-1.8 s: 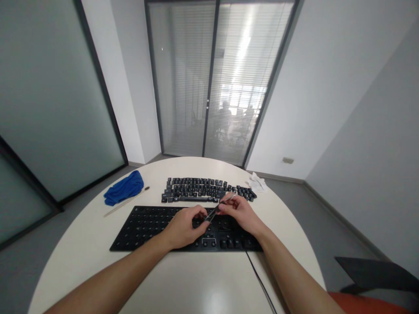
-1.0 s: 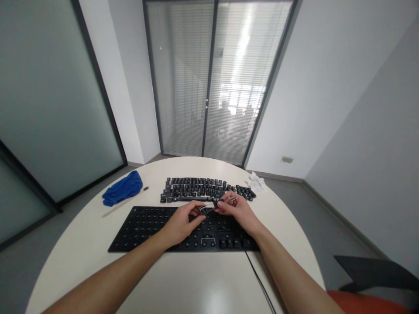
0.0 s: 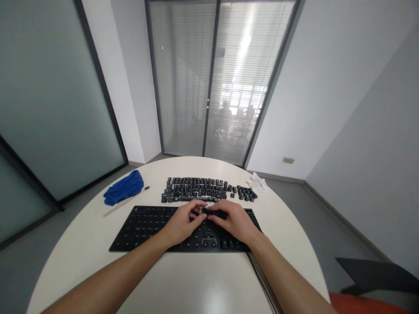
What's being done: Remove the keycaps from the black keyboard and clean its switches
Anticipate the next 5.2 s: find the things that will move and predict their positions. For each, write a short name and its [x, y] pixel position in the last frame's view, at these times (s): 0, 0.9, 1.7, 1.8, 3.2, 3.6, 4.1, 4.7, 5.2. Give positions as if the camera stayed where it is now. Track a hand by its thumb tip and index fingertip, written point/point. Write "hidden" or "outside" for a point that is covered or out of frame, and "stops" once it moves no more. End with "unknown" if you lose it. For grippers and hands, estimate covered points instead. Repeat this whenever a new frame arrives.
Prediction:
wire keycap puller: [219, 214] [218, 215] [220, 213] [220, 213] [234, 207] [235, 207] [236, 210] [248, 194] [255, 188]
black keycap: [204, 211] [203, 213] [204, 211] [204, 210] hidden hidden hidden hidden [232, 200]
left hand: [205, 215]/[208, 209] [208, 217]/[207, 215] [206, 211]/[205, 210] [205, 210]/[205, 208] [202, 238]/[206, 236] [199, 234]/[211, 233] [205, 228]/[212, 226] [204, 225]/[208, 222] [233, 203]/[233, 201]
right hand: [211, 217]/[208, 212] [210, 218]/[204, 211] [212, 216]/[208, 211] [212, 216]/[209, 211] [226, 207]/[223, 203] [226, 208]/[223, 205] [229, 214]/[226, 211] [238, 196]/[236, 191] [254, 187]/[248, 183]

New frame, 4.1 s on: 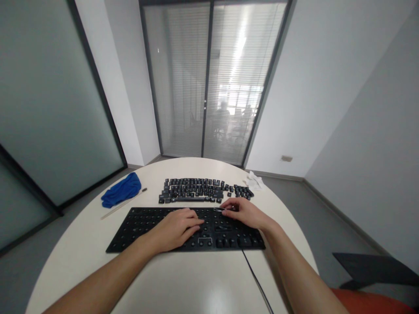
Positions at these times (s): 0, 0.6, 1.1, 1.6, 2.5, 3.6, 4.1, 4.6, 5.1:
wire keycap puller: [230, 208] [242, 192] [248, 186] [247, 186] [241, 189] [234, 200] [234, 199] [238, 190] [211, 217]
black keyboard: [187, 229] [187, 229] [187, 229] [187, 229] [172, 232] [171, 232] [171, 232] [171, 232] [168, 228]
left hand: [199, 227]/[207, 224] [199, 224]/[203, 221] [228, 202]/[228, 199] [225, 201]/[225, 199] [204, 234]/[214, 219] [202, 236]/[212, 220] [202, 236]/[213, 220] [202, 234]/[212, 219] [201, 223]/[208, 215]
right hand: [224, 212]/[221, 210] [233, 194]/[231, 190] [248, 185]/[243, 181] [250, 186]/[246, 179] [236, 188]/[231, 190] [226, 201]/[224, 203] [225, 198]/[223, 199] [233, 184]/[228, 191] [204, 211]/[209, 214]

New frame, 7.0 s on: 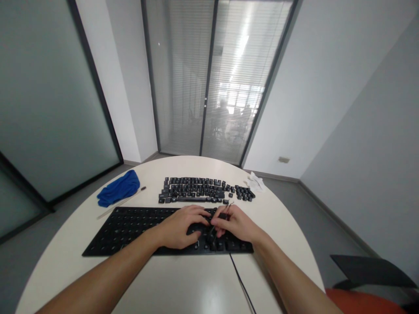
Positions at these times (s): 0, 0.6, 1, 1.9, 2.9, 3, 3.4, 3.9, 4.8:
wire keycap puller: [221, 218] [219, 210] [218, 210] [218, 216] [218, 217] [218, 217] [219, 216] [228, 209] [239, 199]
black keycap: [211, 237] [204, 217] [196, 210] [199, 213] [205, 213] [205, 212] [208, 214] [217, 206] [230, 198]
left hand: [197, 234]/[211, 228] [204, 221]/[206, 216] [202, 212]/[201, 214] [202, 215]/[206, 215] [205, 215]/[207, 215] [205, 213]/[207, 212] [205, 214]/[206, 211] [205, 214]/[206, 205] [207, 219]/[209, 210]
right hand: [211, 223]/[214, 225] [215, 208]/[215, 205] [215, 214]/[218, 210] [215, 216]/[214, 214] [207, 223]/[204, 217] [207, 222]/[205, 215] [206, 221]/[212, 216] [218, 210]/[217, 205] [231, 201]/[230, 197]

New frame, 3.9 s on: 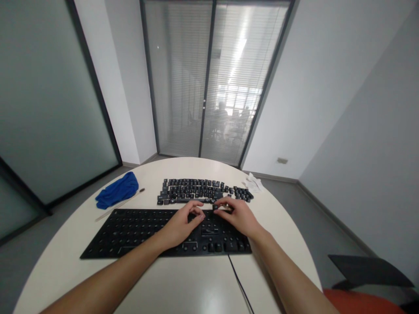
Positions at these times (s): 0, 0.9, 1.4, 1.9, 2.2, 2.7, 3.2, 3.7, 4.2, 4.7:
wire keycap puller: [227, 210] [237, 200] [238, 200] [236, 201] [236, 200] [237, 199] [236, 201] [234, 202] [235, 202] [241, 196]
black keycap: [215, 207] [229, 200] [228, 200] [227, 199] [227, 199] [228, 199] hidden hidden hidden [227, 200]
left hand: [204, 215]/[205, 206] [206, 220]/[208, 211] [206, 224]/[210, 215] [206, 224]/[210, 216] [206, 225]/[210, 216] [206, 225]/[210, 216] [206, 225]/[210, 216] [206, 227]/[210, 221] [205, 229]/[210, 226] [210, 256]/[214, 232]
right hand: [217, 211]/[215, 206] [230, 202]/[229, 198] [230, 200]/[228, 198] [226, 200]/[226, 198] [228, 201]/[226, 198] [230, 202]/[226, 199] [227, 203]/[226, 202] [226, 207]/[226, 206] [227, 202]/[226, 204] [243, 185]/[234, 194]

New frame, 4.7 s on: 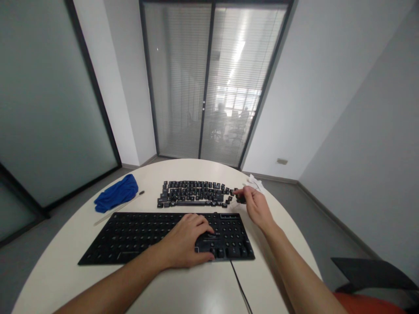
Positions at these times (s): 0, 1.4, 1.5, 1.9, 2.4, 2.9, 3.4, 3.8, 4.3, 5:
wire keycap puller: [242, 197] [225, 225] [227, 223] [217, 215] [222, 218] [225, 213] [228, 208] [221, 221] [219, 225] [245, 203]
black keycap: [213, 253] [218, 244] [216, 238] [206, 223] [208, 227] [207, 227] [205, 225] [207, 223] [207, 224] [236, 203]
left hand: [211, 259]/[214, 235] [210, 262]/[214, 235] [211, 260]/[214, 234] [208, 228]/[211, 222] [209, 225]/[209, 231] [206, 220]/[210, 227] [204, 228]/[210, 220] [203, 229]/[208, 218] [201, 228]/[206, 219] [202, 225]/[205, 223]
right hand: [243, 186]/[234, 195] [215, 216]/[218, 230] [220, 209]/[220, 224] [216, 207]/[215, 210] [215, 215]/[214, 215] [226, 202]/[225, 209] [221, 204]/[219, 210] [212, 227]/[210, 222] [211, 229]/[207, 224] [238, 203]/[238, 201]

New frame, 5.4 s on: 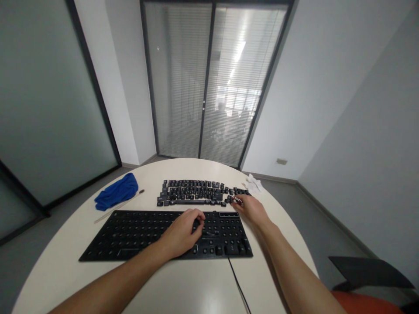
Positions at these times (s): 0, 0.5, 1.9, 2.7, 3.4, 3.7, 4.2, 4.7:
wire keycap puller: [240, 202] [245, 197] [220, 230] [224, 232] [223, 237] [221, 237] [222, 230] [221, 217]
black keycap: [219, 251] [219, 251] [219, 251] [219, 251] [219, 251] [219, 251] [218, 246] [211, 228]
left hand: [201, 224]/[205, 222] [207, 239]/[211, 228] [206, 254]/[214, 228] [207, 255]/[213, 230] [209, 255]/[214, 232] [207, 255]/[214, 231] [206, 255]/[214, 229] [208, 242]/[213, 223]
right hand: [234, 203]/[234, 202] [239, 191]/[237, 199] [212, 216]/[215, 232] [213, 237]/[217, 241] [207, 251]/[209, 252] [208, 238]/[214, 244] [212, 226]/[216, 235] [216, 208]/[214, 218]

